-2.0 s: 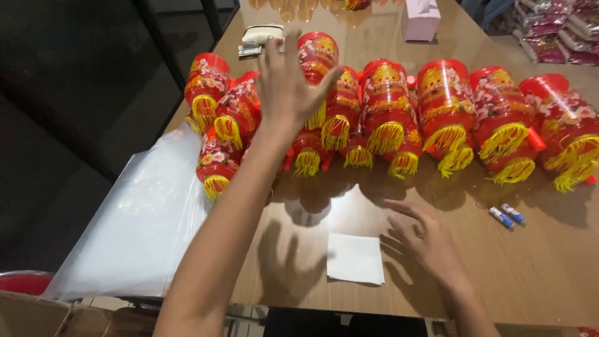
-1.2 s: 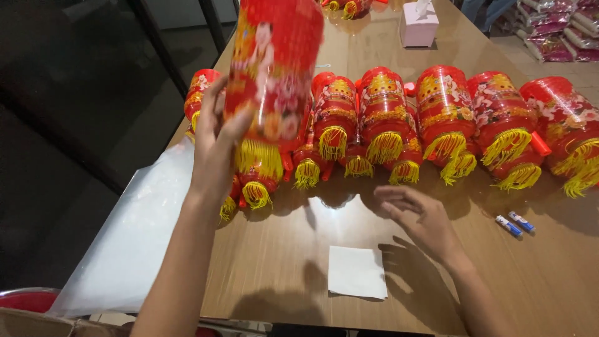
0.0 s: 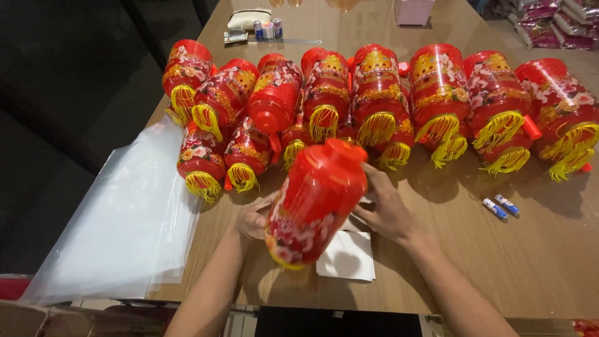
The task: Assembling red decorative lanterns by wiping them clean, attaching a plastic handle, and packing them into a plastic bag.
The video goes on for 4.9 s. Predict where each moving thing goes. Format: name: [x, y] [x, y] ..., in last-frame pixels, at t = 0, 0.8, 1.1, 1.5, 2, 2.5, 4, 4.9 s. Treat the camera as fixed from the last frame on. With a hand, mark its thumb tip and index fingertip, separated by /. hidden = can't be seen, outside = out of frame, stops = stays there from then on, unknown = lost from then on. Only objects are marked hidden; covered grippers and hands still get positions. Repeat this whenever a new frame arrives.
red lantern with yellow tassel: [314, 204] [312, 180] [315, 181] [314, 181] [320, 186] [326, 192] [318, 202] [329, 194]
white folded tissue: [345, 255] [345, 255] [345, 255] [344, 260] [392, 160] [337, 174] [339, 173] [345, 165]
left hand: [267, 226]/[300, 194] [282, 184]/[298, 167] [292, 177]/[306, 177] [297, 180]/[301, 167] [302, 187]/[301, 164] [310, 199]/[306, 169] [307, 195]/[319, 174] [301, 186]/[315, 171]
right hand: [342, 210]/[354, 165] [369, 196]/[369, 175] [363, 204]/[373, 181] [342, 251]/[342, 228] [398, 167]/[408, 163] [335, 242]/[329, 180] [341, 240]/[339, 178] [345, 238]/[343, 171]

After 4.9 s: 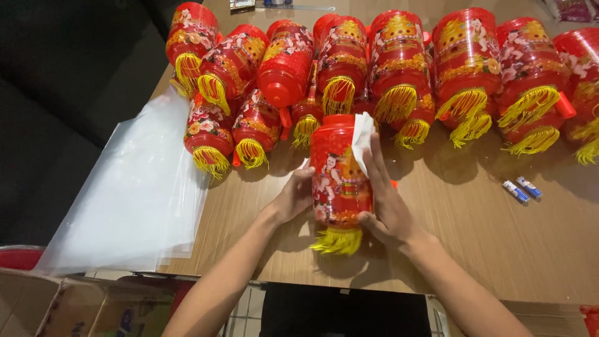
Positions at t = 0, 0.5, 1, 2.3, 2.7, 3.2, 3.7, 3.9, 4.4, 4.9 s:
red lantern with yellow tassel: [341, 174] [319, 161] [323, 167] [332, 187] [313, 160] [324, 177] [315, 169] [314, 161] [332, 183] [316, 155]
white folded tissue: [362, 142] [334, 173] [351, 152] [366, 145] [332, 172] [344, 159] [337, 164] [329, 181] [368, 144] [337, 179]
red plastic handle tube: [393, 184] [372, 172] [379, 178] [374, 181] [365, 177] [368, 184] [370, 189] [368, 191] [364, 197] hidden
left hand: [312, 164]/[327, 150] [301, 146]/[328, 150] [293, 149]/[321, 150] [316, 159]/[336, 159] [281, 127]/[301, 133] [297, 142]/[333, 157] [281, 143]/[319, 149] [278, 124]/[320, 148] [312, 157]/[332, 155] [281, 135]/[317, 139]
right hand: [359, 220]/[360, 150] [343, 243]/[325, 182] [350, 224]/[349, 151] [367, 213]/[369, 150] [334, 248]/[324, 183] [358, 228]/[341, 168] [343, 243]/[336, 173] [341, 262]/[323, 193] [363, 217]/[368, 147] [342, 261]/[329, 189]

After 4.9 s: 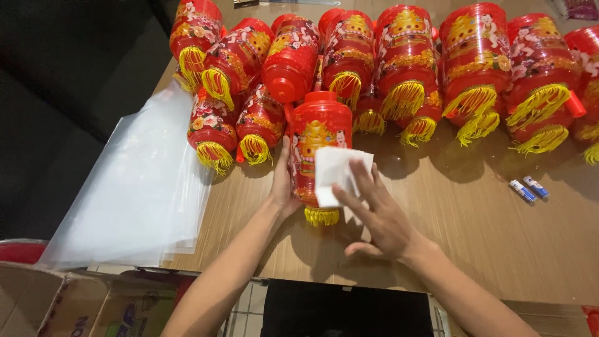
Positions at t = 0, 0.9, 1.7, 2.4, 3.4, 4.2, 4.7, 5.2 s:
red lantern with yellow tassel: [321, 152] [333, 183] [318, 156] [343, 192] [349, 191] [349, 196] [338, 187] [334, 192]
white folded tissue: [342, 176] [368, 149] [336, 185] [382, 149] [384, 169] [400, 153] [423, 154] [397, 150]
red plastic handle tube: hidden hidden hidden [382, 227] [386, 234] [390, 242] [381, 227] [372, 219]
left hand: [286, 132]/[322, 136] [316, 151]/[341, 161] [289, 144]/[319, 145] [339, 197]/[349, 160] [343, 234]/[353, 151] [332, 206]/[351, 160] [321, 183]/[343, 151] [315, 174]/[333, 149]
right hand: [346, 259]/[334, 186] [360, 225]/[359, 156] [334, 246]/[322, 203] [395, 218]/[390, 149] [393, 197]/[381, 166] [422, 167]/[396, 146] [444, 160]/[432, 146] [405, 166]/[396, 148]

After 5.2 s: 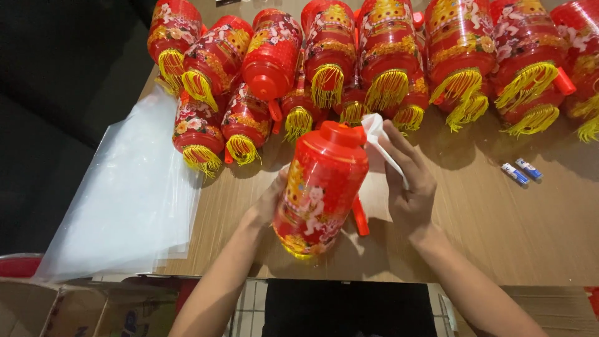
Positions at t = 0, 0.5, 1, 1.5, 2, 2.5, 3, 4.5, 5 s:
red lantern with yellow tassel: [320, 190] [304, 179] [314, 204] [302, 192] [285, 176] [268, 194] [280, 168] [296, 177] [291, 180]
white folded tissue: [380, 143] [355, 150] [366, 140] [385, 145] [350, 174] [387, 147] [350, 181] [377, 186] [376, 182]
red plastic handle tube: [359, 215] [366, 231] [378, 223] [372, 202] [363, 197] [337, 201] [351, 203] [380, 182] [374, 184]
left hand: [297, 173]/[318, 146] [263, 200]/[283, 179] [261, 201]/[280, 183] [259, 202]/[276, 186] [257, 203]/[273, 191] [259, 199]/[273, 191] [262, 146]/[279, 150] [357, 180]/[363, 166] [354, 176]/[346, 164]
right hand: [390, 159]/[379, 141] [334, 191]/[337, 155] [365, 174]/[368, 132] [400, 152]/[389, 135] [362, 169]/[355, 160] [399, 146]/[396, 139] [359, 172]/[344, 163] [373, 168]/[377, 165] [370, 178]/[373, 173]

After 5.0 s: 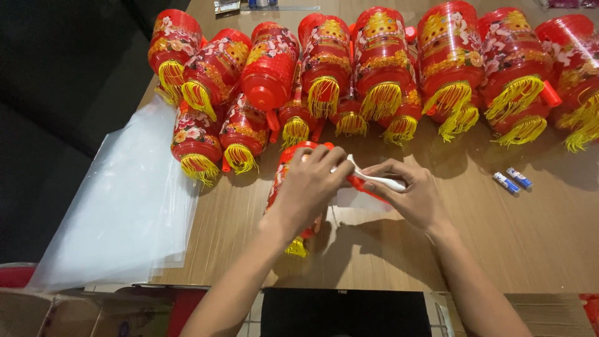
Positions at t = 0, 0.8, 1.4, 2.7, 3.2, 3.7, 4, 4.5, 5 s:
red lantern with yellow tassel: [288, 185] [267, 186] [257, 176] stops
white folded tissue: [371, 187] [376, 183] [374, 190] [400, 157] [407, 159] [362, 185] [366, 186] [372, 186] [427, 172]
red plastic handle tube: [369, 189] [367, 185] [367, 188] [365, 175] [364, 166] [364, 185] [362, 180] [358, 185] [353, 175]
left hand: [350, 181]/[342, 170] [346, 188]/[334, 172] [351, 194]/[342, 178] [344, 193]/[335, 188] [337, 187]/[329, 181] [348, 190]/[340, 180] [354, 188]/[343, 179] [347, 199]/[343, 182] [314, 183]/[313, 173]
right hand: [365, 184]/[369, 178] [368, 193]/[367, 192] [357, 192]/[359, 185] [393, 165]/[409, 148] [401, 151]/[409, 143] [353, 194]/[351, 189] [358, 185]/[357, 181] [368, 188]/[365, 183] [417, 168]/[426, 160]

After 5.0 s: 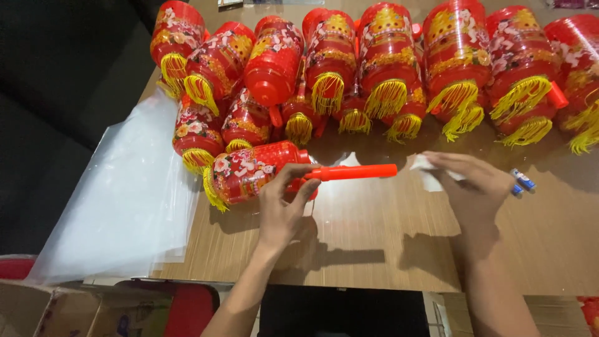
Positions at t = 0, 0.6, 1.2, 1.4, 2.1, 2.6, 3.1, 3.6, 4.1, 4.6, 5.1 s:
white folded tissue: [431, 170] [410, 159] [385, 158] stops
red plastic handle tube: [358, 172] [360, 172] [368, 186] [377, 199] [380, 199] [375, 195] [373, 196] [372, 194] [371, 191] [388, 182] [362, 201]
left hand: [318, 180]/[317, 169] [333, 192]/[334, 177] [343, 194]/[347, 186] [358, 204]/[353, 187] [365, 212]/[350, 194] [362, 209]/[347, 194] [360, 206]/[347, 193] [360, 205]/[346, 192] [360, 205]/[345, 189] [356, 201]/[340, 194] [366, 207]/[374, 193]
right hand: [422, 166]/[431, 158] [399, 161]/[403, 156] [372, 189]/[366, 175] [373, 204]/[367, 194] [379, 204]/[372, 190] [381, 202]/[376, 169] [377, 201]/[375, 190] [374, 201]/[373, 189] [370, 204]/[374, 183] [382, 190]/[386, 180] [369, 217]/[371, 200]

